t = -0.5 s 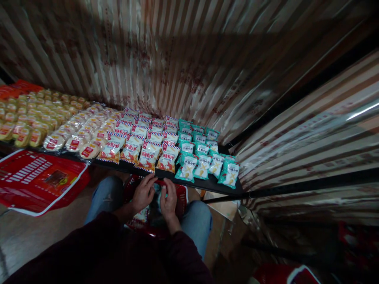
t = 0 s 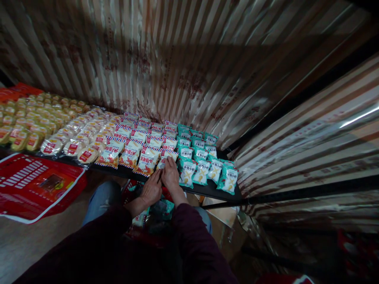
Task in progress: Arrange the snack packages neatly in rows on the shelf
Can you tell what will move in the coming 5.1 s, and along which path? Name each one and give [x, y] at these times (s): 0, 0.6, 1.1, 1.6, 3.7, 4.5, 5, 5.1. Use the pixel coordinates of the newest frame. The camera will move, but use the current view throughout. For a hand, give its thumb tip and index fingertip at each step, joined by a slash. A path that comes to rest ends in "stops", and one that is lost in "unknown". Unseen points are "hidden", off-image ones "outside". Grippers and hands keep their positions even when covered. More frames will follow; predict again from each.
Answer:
left hand: [159, 186]/[164, 174] [157, 189]/[164, 176] [158, 188]/[163, 173] [146, 179]/[146, 166] [138, 118]/[138, 118] [156, 126]/[158, 126] [164, 133]/[166, 132] [165, 137]/[167, 135]
right hand: [165, 169]/[165, 159] [163, 167]/[163, 154] [163, 173]/[165, 161] [152, 178]/[153, 167] unknown

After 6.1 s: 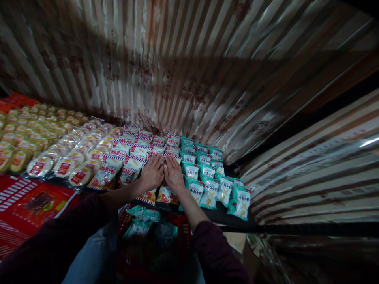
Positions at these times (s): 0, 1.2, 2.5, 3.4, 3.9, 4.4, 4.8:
left hand: [164, 175]/[165, 165] [161, 182]/[161, 171] [154, 191]/[157, 177] [133, 197]/[132, 182] [144, 205]/[148, 188] [162, 211]/[166, 198] [156, 203]/[158, 187]
right hand: [166, 165]/[166, 157] [151, 153]/[149, 155] [162, 187]/[158, 178] [139, 170]/[135, 159] [154, 187]/[153, 173] [165, 208]/[169, 195] [169, 198]/[173, 186]

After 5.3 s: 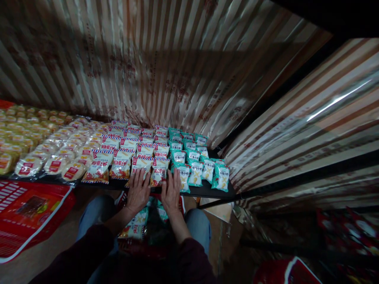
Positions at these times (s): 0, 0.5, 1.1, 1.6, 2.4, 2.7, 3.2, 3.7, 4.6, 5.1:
teal snack packet: [181, 177] [179, 175] [177, 174] [177, 175] [178, 172] [177, 170] [176, 170] [177, 170] [179, 176] [179, 176]
left hand: [150, 186]/[151, 173] [162, 192]/[165, 180] [166, 188]/[168, 176] [173, 193]/[178, 181] [174, 189]/[179, 177] [175, 188]/[178, 176] [176, 188]/[178, 175] [175, 188]/[177, 175] [140, 190]/[141, 178] [138, 188]/[141, 176]
right hand: [166, 183]/[170, 171] [177, 183]/[184, 174] [175, 182]/[184, 173] [182, 178]/[187, 169] [183, 170]/[187, 163] [183, 164]/[187, 158] [182, 165]/[186, 158] [182, 167]/[185, 159] [149, 190]/[147, 180] [150, 179]/[149, 171]

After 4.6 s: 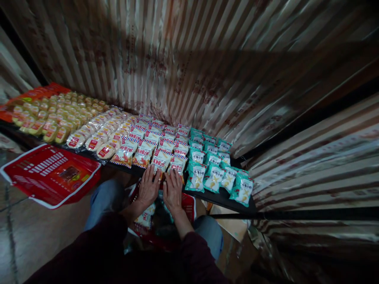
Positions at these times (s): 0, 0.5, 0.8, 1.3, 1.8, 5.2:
red plastic basket with white rim: [52, 175] [52, 175] [52, 175] [52, 175] [52, 175] [48, 169]
left hand: [158, 181]/[160, 170] [156, 179]/[161, 168] [154, 181]/[161, 169] [149, 186]/[155, 173] [136, 205]/[144, 197] [33, 201]/[44, 194]
right hand: [166, 183]/[166, 173] [169, 173]/[168, 165] [167, 172]/[166, 166] [151, 193]/[152, 184] [153, 204]/[152, 198] [64, 175]/[75, 169]

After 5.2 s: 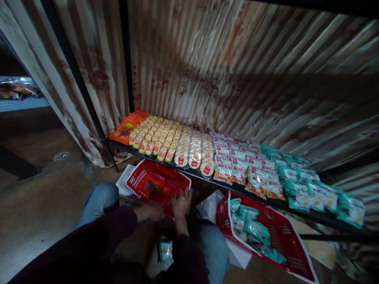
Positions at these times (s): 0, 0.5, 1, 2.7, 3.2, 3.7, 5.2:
orange snack stick packet: [155, 189] [155, 189] [155, 189] hidden [145, 176] [143, 175] [147, 156]
red plastic basket with white rim: [159, 187] [159, 187] [157, 188] [143, 184] stops
left hand: [163, 217]/[163, 211] [151, 208]/[153, 208] [144, 200]/[145, 196] unknown
right hand: [177, 193]/[179, 187] [180, 192]/[182, 189] [167, 188]/[167, 186] unknown

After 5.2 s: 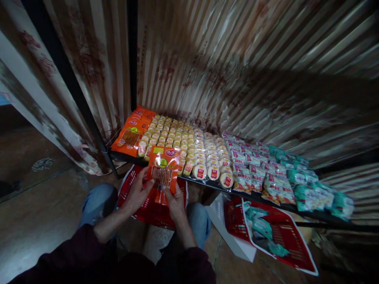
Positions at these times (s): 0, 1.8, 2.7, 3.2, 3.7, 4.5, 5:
orange snack stick packet: [163, 174] [130, 153] [130, 134] [132, 130] stops
left hand: [154, 180]/[151, 169] [127, 149]/[128, 152] [121, 132]/[118, 122] [122, 132]/[118, 123] unknown
right hand: [164, 187]/[165, 178] [139, 160]/[137, 158] [131, 153]/[132, 141] [128, 150]/[133, 140] [127, 152]/[130, 141] [122, 152]/[127, 141] [122, 153]/[128, 142]

